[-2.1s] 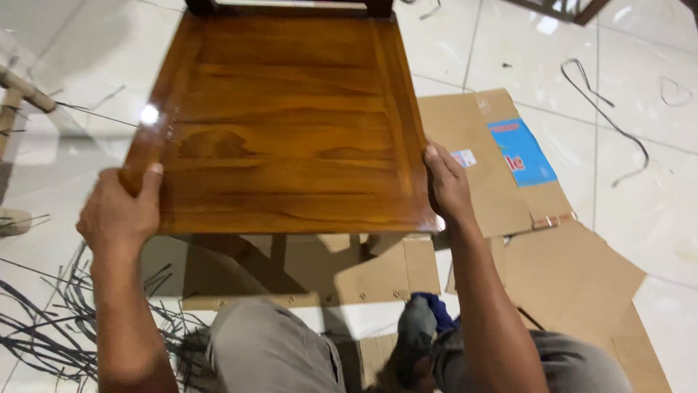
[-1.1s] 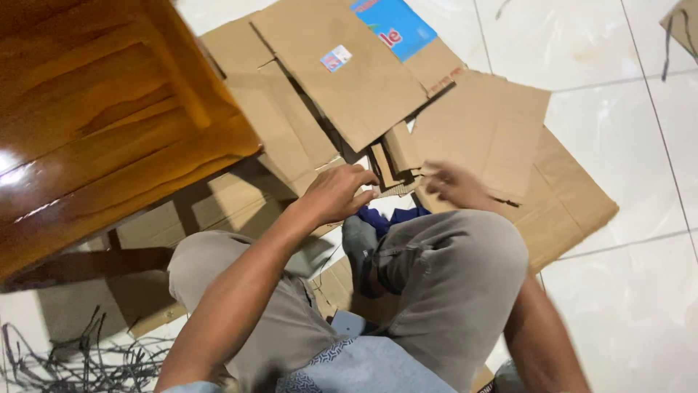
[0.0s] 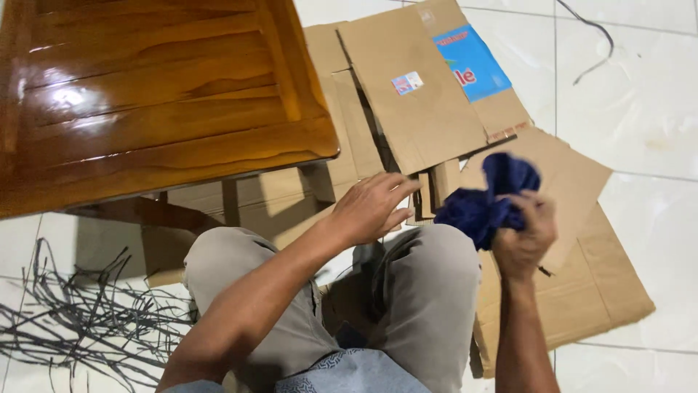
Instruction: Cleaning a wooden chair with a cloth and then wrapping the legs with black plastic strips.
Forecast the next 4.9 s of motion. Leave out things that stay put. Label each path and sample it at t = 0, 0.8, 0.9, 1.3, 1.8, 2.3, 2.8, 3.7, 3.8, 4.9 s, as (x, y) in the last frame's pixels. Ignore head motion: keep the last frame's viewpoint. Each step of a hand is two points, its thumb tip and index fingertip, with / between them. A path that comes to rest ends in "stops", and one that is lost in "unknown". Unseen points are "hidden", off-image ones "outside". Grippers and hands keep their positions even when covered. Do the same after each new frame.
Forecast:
dark blue cloth: (489, 203) (312, 150) (297, 149) (298, 136) (300, 132) (303, 99) (308, 140) (310, 94) (287, 115) (267, 114)
left hand: (409, 213)/(416, 187) (288, 183)/(281, 152) (275, 170)/(258, 142) (253, 170)/(228, 149) (230, 215)/(223, 172) (172, 177)/(144, 132) (168, 171)/(145, 129) (165, 167)/(141, 126) (167, 168)/(141, 128) (131, 163)/(132, 137)
right hand: (501, 207)/(500, 199) (278, 248)/(247, 151) (259, 225)/(234, 155) (287, 179)/(265, 130) (235, 184)/(215, 144) (237, 134)/(236, 78) (267, 182)/(236, 143) (262, 127)/(244, 83) (239, 152)/(215, 109) (212, 152)/(189, 106)

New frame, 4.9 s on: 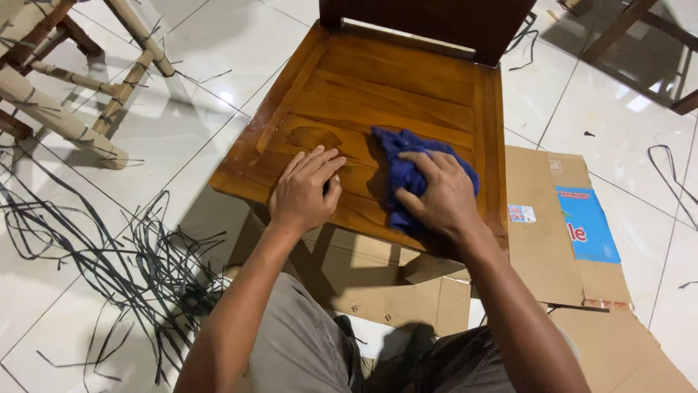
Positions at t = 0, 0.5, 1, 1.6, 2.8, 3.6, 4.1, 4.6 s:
dark blue cloth: (421, 177) (384, 183) (315, 182) (271, 152) (473, 202) (466, 162) (438, 162) (445, 151)
left hand: (335, 177)/(345, 159) (258, 156)/(243, 134) (242, 154)/(235, 136) (223, 144)/(206, 114) (411, 213)/(417, 172) (408, 210)/(411, 171) (406, 199)/(399, 166) (406, 198)/(402, 166)
right hand: (400, 196)/(402, 156) (368, 207)/(365, 167) (302, 219)/(292, 178) (246, 177)/(244, 142) (451, 216)/(461, 179) (456, 180)/(461, 147) (419, 182)/(422, 147) (420, 166)/(426, 134)

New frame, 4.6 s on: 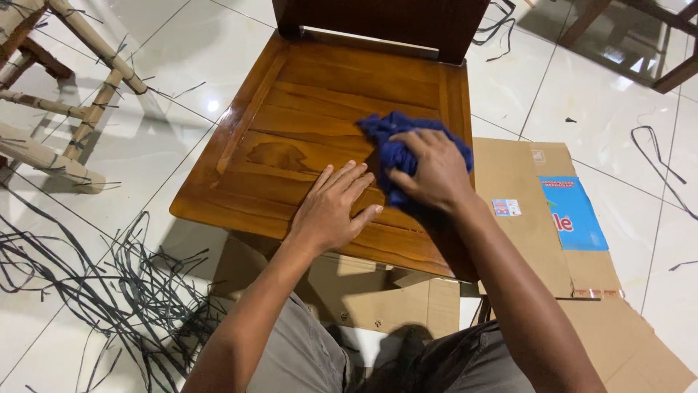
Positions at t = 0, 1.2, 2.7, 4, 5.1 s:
dark blue cloth: (414, 155) (381, 139) (256, 128) (432, 132) (397, 105)
left hand: (378, 209)/(372, 175) (285, 188)/(270, 156) (252, 173)/(237, 174) (318, 160)/(315, 121) (329, 161)/(325, 128)
right hand: (391, 174)/(394, 140) (364, 161)/(358, 125) (231, 154)/(225, 123) (415, 150)/(423, 117) (387, 126)/(384, 95)

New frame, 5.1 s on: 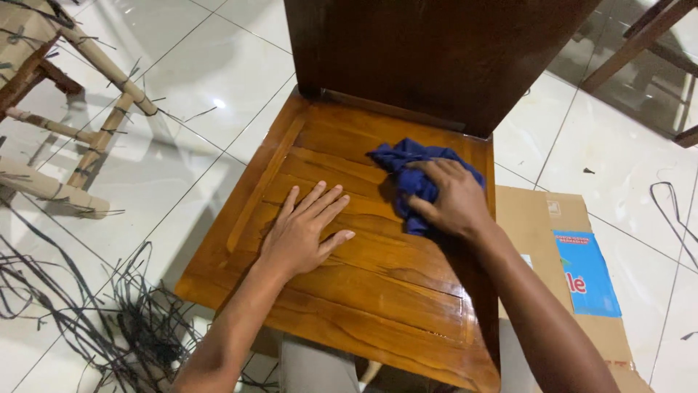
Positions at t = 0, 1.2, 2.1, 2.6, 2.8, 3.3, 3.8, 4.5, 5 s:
varnished wooden chair: (360, 218) (360, 218) (360, 218) (360, 218) (360, 218) (360, 218) (356, 222) (368, 192) (373, 225)
dark blue cloth: (425, 180) (327, 128) (376, 232) (427, 321) (435, 270) (441, 337) (437, 345) (475, 280) (487, 289)
left hand: (350, 235)/(348, 198) (337, 207)/(331, 185) (308, 188)/(305, 170) (313, 196)/(313, 186) (313, 197)/(313, 188) (312, 196)/(314, 189) (244, 192)/(220, 185) (252, 183)/(237, 199) (262, 236)/(240, 251)
right hand: (413, 201)/(412, 168) (302, 140)/(304, 113) (358, 264)/(354, 223) (405, 351)/(411, 305) (407, 288)/(418, 250) (393, 387)/(425, 333) (426, 388)/(419, 348) (468, 330)/(464, 276) (475, 334)/(480, 281)

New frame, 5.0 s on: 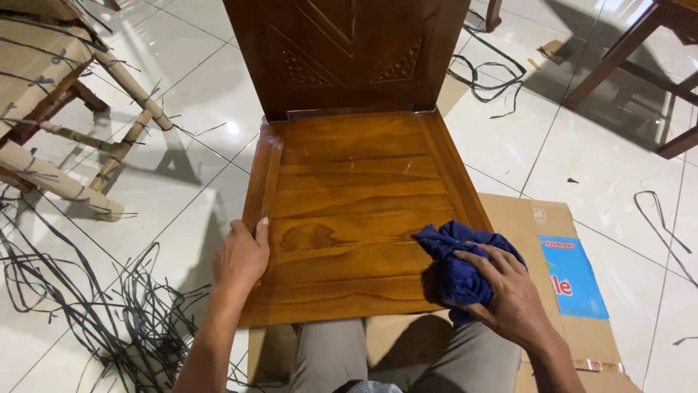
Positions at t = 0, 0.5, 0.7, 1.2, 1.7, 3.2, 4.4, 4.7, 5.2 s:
dark blue cloth: (467, 262) (438, 227) (426, 215) (411, 177) (422, 96) (407, 55) (412, 47) (384, 71) (352, 55)
left hand: (263, 222)/(243, 237) (314, 201)/(299, 181) (335, 187)/(322, 169) (360, 154)/(356, 147) (360, 117)/(353, 108) (364, 123)/(356, 128) (363, 125)/(355, 127) (351, 127)/(352, 136) (361, 154)/(357, 147)
right hand: (458, 304)/(460, 254) (420, 251)/(421, 199) (407, 240)/(405, 188) (408, 199)/(393, 157) (408, 119)/(401, 107) (384, 71)/(386, 61) (385, 82)/(384, 43) (362, 90)/(356, 73) (336, 79)/(331, 33)

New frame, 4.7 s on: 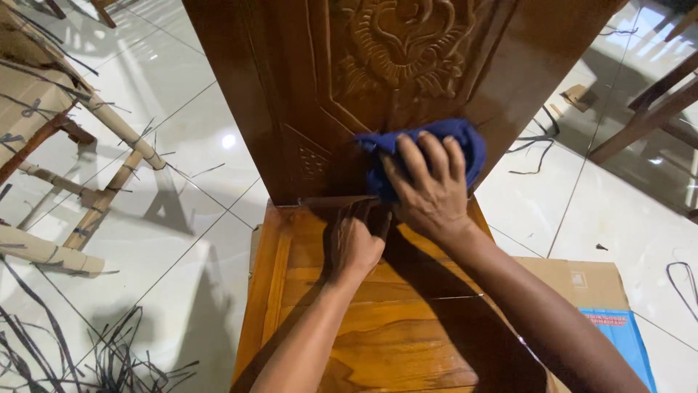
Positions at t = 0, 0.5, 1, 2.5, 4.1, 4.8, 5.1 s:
dark blue cloth: (421, 156) (384, 144) (427, 177) (315, 175) (434, 95) (490, 79) hidden
left hand: (377, 217)/(376, 223) (384, 233)/(378, 220) (384, 218)/(373, 208) (281, 212)/(268, 182) (316, 208)/(283, 174) (321, 205)/(286, 173) (322, 205)/(288, 174)
right hand: (392, 175)/(387, 158) (362, 167)/(360, 121) (414, 189)/(401, 177) (295, 191)/(271, 182) (398, 100)/(405, 80) (435, 85)/(466, 57) unknown

